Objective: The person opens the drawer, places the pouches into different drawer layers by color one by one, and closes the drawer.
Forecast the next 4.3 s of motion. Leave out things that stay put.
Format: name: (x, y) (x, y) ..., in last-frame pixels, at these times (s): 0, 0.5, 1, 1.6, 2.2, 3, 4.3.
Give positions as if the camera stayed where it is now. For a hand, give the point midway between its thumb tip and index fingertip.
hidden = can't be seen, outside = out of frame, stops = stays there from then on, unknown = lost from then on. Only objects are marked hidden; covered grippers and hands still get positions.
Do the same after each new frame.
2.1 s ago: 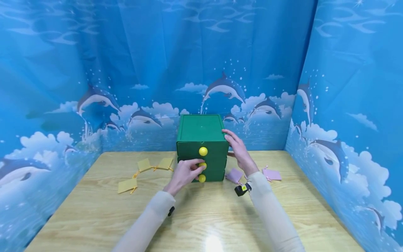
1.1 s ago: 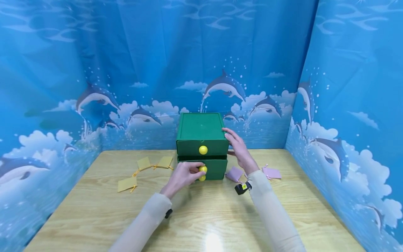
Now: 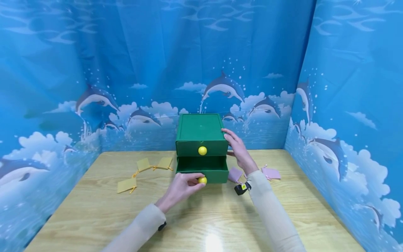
left hand: (205, 182) (205, 186) (205, 187) (195, 183) (181, 176) (155, 165) (131, 173)

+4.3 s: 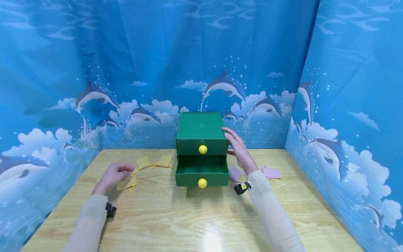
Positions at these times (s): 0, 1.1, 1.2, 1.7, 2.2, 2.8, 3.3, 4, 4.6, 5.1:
yellow drawstring pouch: (127, 183) (131, 183) (131, 184) (134, 185) (138, 184) (150, 170) (159, 166) (171, 163) (176, 159) (184, 156)
left hand: (131, 171) (136, 180) (136, 181) (138, 185) (143, 177) (150, 163) (157, 160) (169, 157) (174, 152) (182, 149)

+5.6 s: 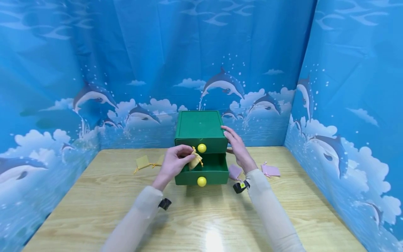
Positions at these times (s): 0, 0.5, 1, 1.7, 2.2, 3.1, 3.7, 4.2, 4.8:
yellow drawstring pouch: (195, 161) (200, 163) (207, 165) (213, 168) stops
left hand: (194, 154) (201, 158) (208, 160) (215, 164) (215, 162) (190, 154) (170, 153) (159, 151) (147, 149)

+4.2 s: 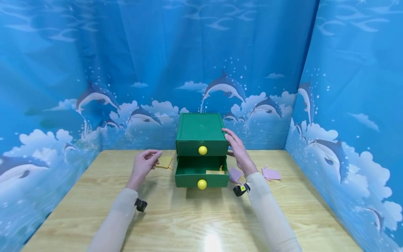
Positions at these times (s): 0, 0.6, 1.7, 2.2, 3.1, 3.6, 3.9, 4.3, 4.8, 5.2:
yellow drawstring pouch: (143, 163) (143, 163) (143, 163) (145, 166) (146, 169) (146, 168) (147, 162) (150, 159) (155, 158) (159, 157)
left hand: (160, 152) (148, 151) (141, 165) (142, 170) (142, 176) (142, 170) (141, 162) (143, 158) (148, 156) (151, 154)

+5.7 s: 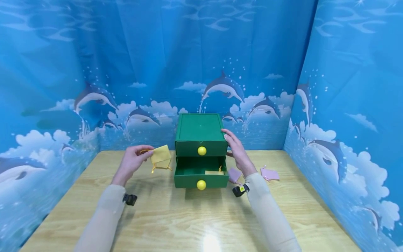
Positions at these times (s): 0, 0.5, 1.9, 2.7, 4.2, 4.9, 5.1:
yellow drawstring pouch: (161, 154) (165, 153) (187, 154) (201, 165) (204, 172) stops
left hand: (153, 150) (157, 149) (178, 152) (193, 160) (190, 157) (170, 153) (168, 153)

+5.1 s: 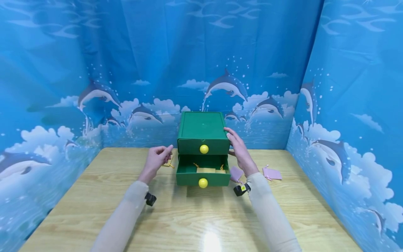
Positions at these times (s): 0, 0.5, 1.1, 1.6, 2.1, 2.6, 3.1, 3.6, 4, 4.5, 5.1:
yellow drawstring pouch: (168, 162) (168, 162) (168, 162) (169, 163) (170, 169) (169, 173) (169, 170) (169, 156) (168, 149) (167, 145) (169, 142)
left hand: (171, 151) (168, 156) (162, 160) (163, 164) (165, 172) (164, 174) (163, 169) (163, 154) (161, 148) (159, 144) (160, 142)

